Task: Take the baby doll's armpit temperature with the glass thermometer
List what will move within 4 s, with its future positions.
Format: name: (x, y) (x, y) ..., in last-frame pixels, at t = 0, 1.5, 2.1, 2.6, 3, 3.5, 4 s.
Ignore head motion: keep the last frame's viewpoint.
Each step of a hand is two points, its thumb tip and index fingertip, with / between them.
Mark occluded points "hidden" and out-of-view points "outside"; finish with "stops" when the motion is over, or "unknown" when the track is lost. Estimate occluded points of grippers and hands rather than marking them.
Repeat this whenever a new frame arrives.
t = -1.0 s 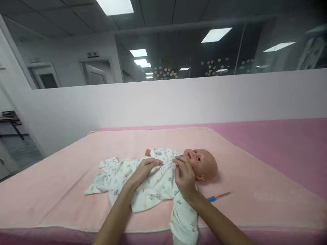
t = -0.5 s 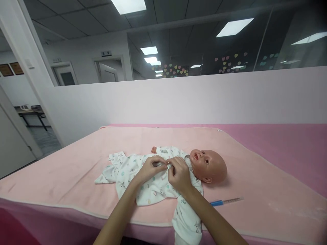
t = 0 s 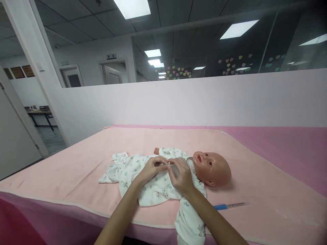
left hand: (169, 167)/(169, 167) (167, 161)/(169, 165) (155, 173)/(157, 176) (155, 171)/(156, 174) (153, 170)/(154, 174) stops
right hand: (171, 167)/(166, 164) (170, 164)/(167, 162) (165, 170)/(160, 168) (157, 176)/(153, 174) (158, 178)/(156, 177) (158, 175)/(155, 176) (158, 174)/(157, 168)

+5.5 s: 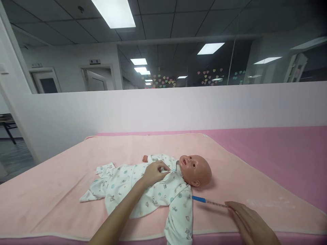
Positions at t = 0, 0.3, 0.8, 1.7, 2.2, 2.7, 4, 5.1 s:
glass thermometer with blue tip: (210, 202) (191, 170) (168, 158) hidden hidden hidden hidden hidden
left hand: (170, 172)/(170, 172) (160, 155)/(156, 161) (162, 146)/(159, 147) (145, 186)/(149, 186) (155, 157)/(154, 158) (154, 159)/(151, 161) stops
right hand: (233, 218)/(227, 207) (209, 179)/(203, 178) (174, 156)/(170, 158) (180, 166)/(177, 171) (197, 153)/(193, 154) (202, 152)/(199, 152) (201, 152)/(194, 153) (205, 149)/(197, 152)

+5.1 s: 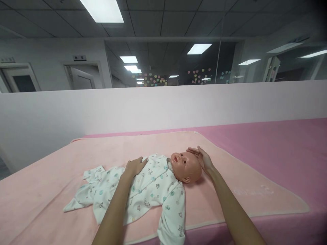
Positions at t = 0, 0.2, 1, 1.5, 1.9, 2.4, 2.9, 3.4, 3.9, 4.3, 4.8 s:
right hand: (196, 146)/(188, 150) (189, 150)/(183, 154) (196, 147)/(190, 150) (196, 147)/(191, 150) (194, 147)/(188, 151) (194, 147)/(189, 151) (194, 147)/(188, 150) (194, 147)/(188, 150) (195, 146)/(189, 150) (193, 146)/(187, 151) (192, 147)/(186, 152)

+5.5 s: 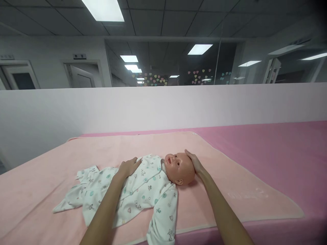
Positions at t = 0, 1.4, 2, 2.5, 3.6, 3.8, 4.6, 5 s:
glass thermometer with blue tip: hidden hidden hidden hidden hidden hidden (153, 140) (167, 164)
left hand: (142, 160)/(138, 165) (142, 160)/(138, 165) (142, 160)/(139, 166) (142, 159)/(139, 166) (158, 165)/(157, 165) unknown
right hand: (186, 150)/(179, 154) (194, 147)/(187, 150) (188, 149)/(182, 152) (187, 149)/(181, 153) (186, 151)/(183, 153) (174, 151)/(171, 152) (177, 138)/(172, 144) (190, 164)/(185, 162)

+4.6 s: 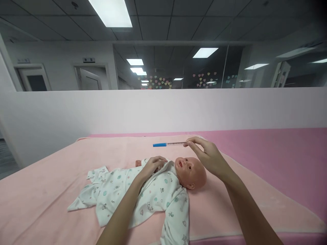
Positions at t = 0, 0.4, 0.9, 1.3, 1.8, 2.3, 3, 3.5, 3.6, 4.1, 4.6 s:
glass thermometer with blue tip: (170, 144) (183, 168) (208, 205) stops
left hand: (165, 162)/(167, 164) (172, 174)/(172, 174) (170, 168)/(172, 170) (167, 166)/(169, 166) (169, 169)/(170, 169) (170, 172)/(173, 171) (169, 173)/(171, 172) (167, 172)/(169, 173) (167, 172)/(168, 172) (167, 172)/(169, 171) (167, 171)/(170, 170)
right hand: (192, 142)/(186, 147) (206, 169)/(199, 166) (221, 200)/(216, 192) (170, 175)/(166, 171) (172, 174)/(168, 169) (172, 172)/(168, 169) (173, 173)/(170, 171) (173, 173)/(168, 172) (172, 174)/(168, 171) (171, 174)/(168, 170) (172, 173)/(168, 167)

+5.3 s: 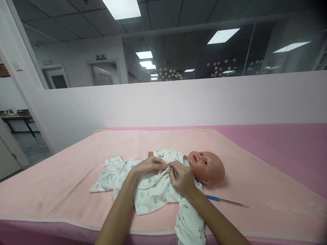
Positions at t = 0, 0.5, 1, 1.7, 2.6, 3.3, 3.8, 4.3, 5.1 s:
left hand: (168, 167)/(168, 170) (168, 169)/(169, 171) (168, 168)/(167, 173) (146, 178)/(143, 182) (166, 175)/(168, 175) (167, 177)/(169, 174) (165, 176)/(168, 175) (165, 177)/(168, 175) (166, 178)/(170, 175)

